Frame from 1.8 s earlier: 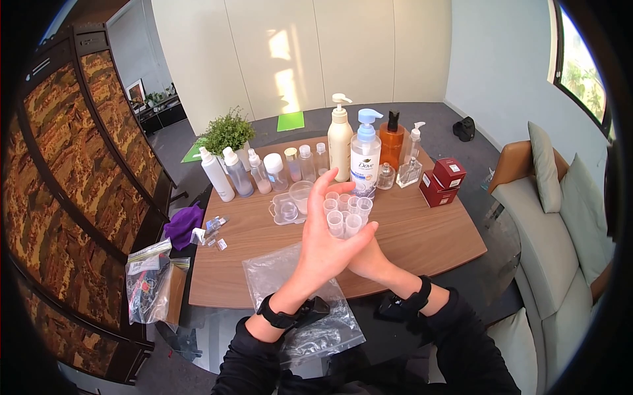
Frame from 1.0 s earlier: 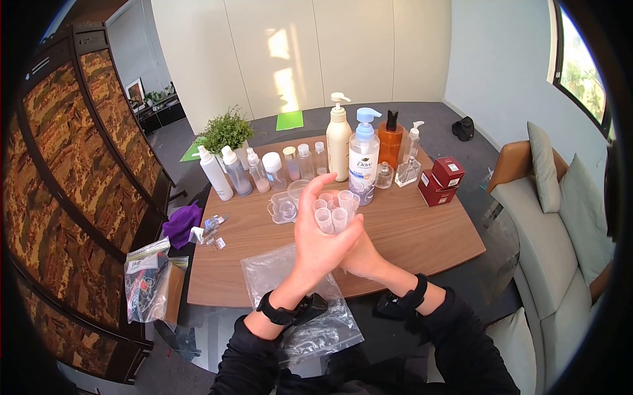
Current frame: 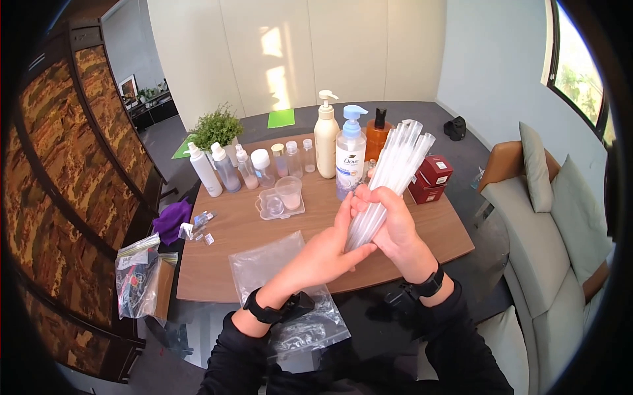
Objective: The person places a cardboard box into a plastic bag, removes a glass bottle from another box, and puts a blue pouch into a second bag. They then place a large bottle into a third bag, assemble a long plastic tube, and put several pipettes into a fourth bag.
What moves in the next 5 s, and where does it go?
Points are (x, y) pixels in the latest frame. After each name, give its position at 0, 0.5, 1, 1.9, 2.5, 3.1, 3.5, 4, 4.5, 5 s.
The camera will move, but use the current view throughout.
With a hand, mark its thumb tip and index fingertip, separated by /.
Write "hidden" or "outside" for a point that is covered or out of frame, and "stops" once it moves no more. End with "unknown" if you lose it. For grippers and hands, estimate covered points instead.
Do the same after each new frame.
bundle of translucent plastic pipettes: (387, 186) (396, 254) (410, 272) (414, 284) (415, 288) (416, 289) (415, 290) (422, 298) (405, 327) (361, 346)
zip bag of dark and red items: (139, 277) (139, 277) (139, 277) (139, 277) (107, 253) (142, 274) (145, 276) (141, 290) stops
left hand: (373, 250)/(346, 197) (288, 327)/(293, 286) (167, 276)/(148, 250) (129, 271)/(125, 280) (81, 250)/(85, 249) (122, 262)/(124, 265) (125, 270)/(113, 258) (286, 369)/(288, 348) (286, 360)/(282, 356) (308, 355)/(297, 355)
right hand: (369, 193)/(366, 185) (382, 262)/(378, 239) (400, 277)/(397, 262) (405, 287)/(402, 274) (406, 291)/(403, 279) (407, 291)/(404, 280) (407, 292)/(405, 280) (415, 301)/(411, 289) (400, 347)/(388, 333) (359, 372)/(348, 357)

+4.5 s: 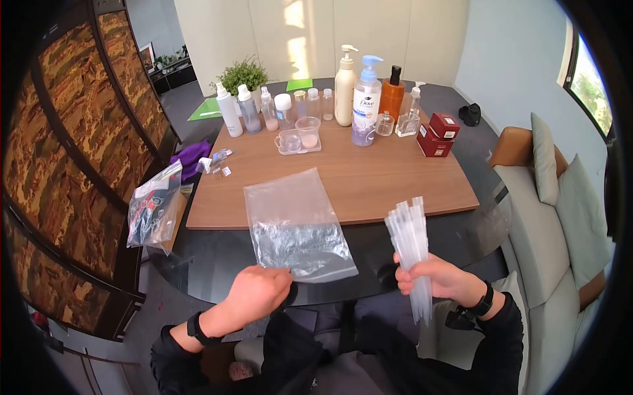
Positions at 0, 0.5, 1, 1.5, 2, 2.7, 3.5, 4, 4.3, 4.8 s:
bundle of translucent plastic pipettes: (413, 255) (370, 267) (357, 253) (353, 262) (355, 263) (364, 261) (363, 263) (361, 265) (364, 264) (384, 255)
clear zip bag: (297, 226) (298, 221) (278, 262) (281, 266) (285, 266) (291, 263) (290, 268) (291, 273) (293, 273) (299, 249)
left hand: (290, 285)/(286, 280) (314, 279)/(302, 279) (337, 278)/(332, 276) (335, 283)/(331, 282) (334, 284)/(335, 281) (335, 280)/(335, 279) (345, 286)/(339, 289) (346, 282)/(344, 290) (341, 279)/(342, 287) (283, 233)/(286, 244)
right hand: (408, 277)/(395, 262) (366, 296)/(355, 282) (338, 263)/(337, 255) (337, 273)/(333, 268) (339, 276)/(333, 262) (347, 272)/(342, 258) (347, 273)/(339, 259) (347, 273)/(340, 269) (349, 274)/(342, 268) (363, 263)/(365, 244)

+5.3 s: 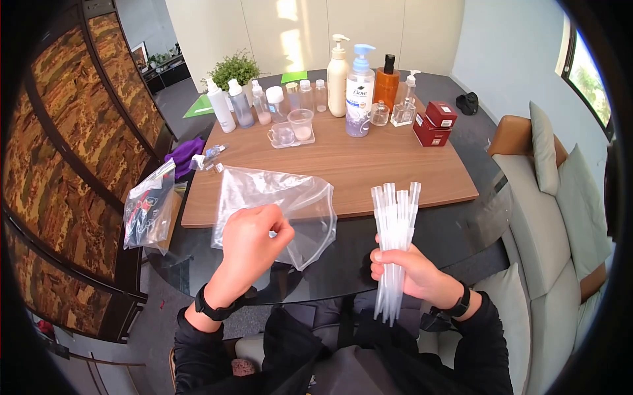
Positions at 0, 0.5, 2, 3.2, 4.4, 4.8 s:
bundle of translucent plastic pipettes: (394, 249) (357, 278) (319, 210) (326, 190) (383, 207) (334, 204)
clear zip bag: (278, 212) (308, 180) (331, 217) (325, 200) (376, 185) (327, 174)
left hand: (286, 225)/(276, 231) (310, 228)/(306, 225) (361, 272)/(364, 267) (325, 216)/(327, 210) (353, 206)/(352, 182) (285, 163)/(275, 158)
right hand: (375, 258)/(373, 246) (346, 300)/(338, 287) (310, 208)/(313, 201) (372, 232)/(364, 223) (339, 123)/(323, 101) (385, 162)/(368, 118)

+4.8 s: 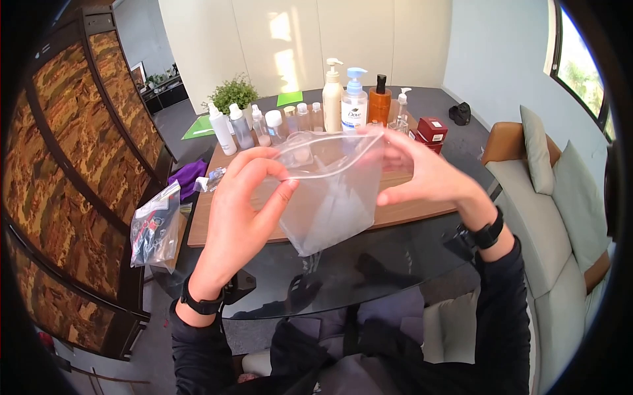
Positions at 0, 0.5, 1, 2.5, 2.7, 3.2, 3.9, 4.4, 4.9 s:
bundle of translucent plastic pipettes: (334, 219) (327, 232) (333, 237) (347, 275) (350, 277) (350, 274) (356, 271) (359, 269) (362, 265)
clear zip bag: (327, 194) (330, 208) (339, 217) (356, 260) (360, 263) (358, 259) (363, 254) stops
left hand: (290, 185)/(282, 181) (269, 195)/(265, 160) (274, 209)/(255, 207) (342, 241)/(343, 234) (344, 242)/(346, 235) (332, 234)/(332, 229) (322, 224)/(323, 217) (339, 225)/(339, 217) (330, 225)/(327, 223)
right hand: (378, 180)/(361, 141) (379, 163)/(370, 159) (394, 172)/(388, 172) (375, 238)/(372, 234) (374, 242)/(373, 236) (385, 236)/(384, 230) (393, 215)/(390, 207) (379, 216)/(379, 210) (382, 219)/(386, 214)

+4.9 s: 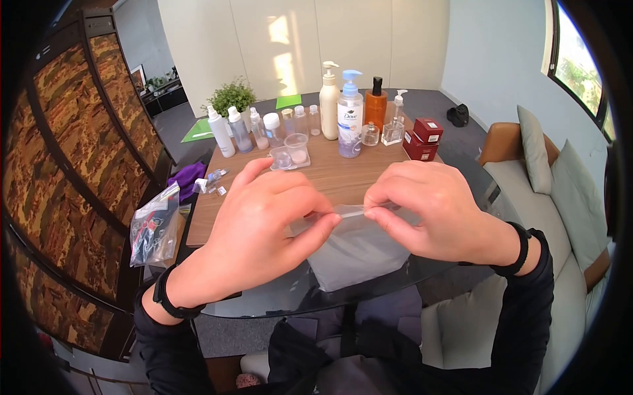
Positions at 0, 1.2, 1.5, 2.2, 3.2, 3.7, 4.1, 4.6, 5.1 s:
bundle of translucent plastic pipettes: (354, 260) (360, 270) (355, 272) (311, 251) (154, 240) (121, 179) (130, 184) (144, 186) (127, 209)
clear zip bag: (356, 247) (364, 261) (363, 260) (325, 243) (160, 229) (123, 169) (133, 180) (148, 185) (135, 204)
left hand: (323, 221)/(319, 219) (327, 271)/(302, 243) (339, 289)/(339, 259) (301, 270)/(307, 246) (130, 232)/(133, 229) (108, 178)/(101, 166) (124, 190)/(120, 180) (145, 200)/(141, 190) (140, 200)/(137, 184)
right hand: (373, 215)/(377, 210) (415, 226)/(411, 225) (417, 228)/(412, 224) (395, 213)/(393, 211) (406, 286)/(389, 264) (406, 293)/(387, 265) unknown

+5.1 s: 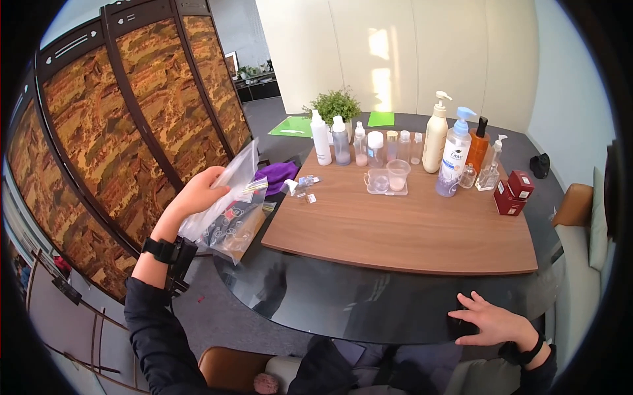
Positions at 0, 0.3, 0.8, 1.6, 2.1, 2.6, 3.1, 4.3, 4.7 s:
bundle of translucent plastic pipettes: (216, 200) (209, 180) (213, 192) (220, 208) (226, 209) (236, 210) stops
clear zip bag: (222, 193) (213, 169) (242, 185) (230, 201) (235, 205) stops
left hand: (227, 189)/(226, 172) (198, 170)/(208, 140) (238, 197)/(249, 173) (250, 207)/(256, 190) (263, 230)/(270, 203) (270, 239)/(272, 214) (336, 259)/(343, 234) (318, 193)/(320, 177) (332, 204)/(330, 187)

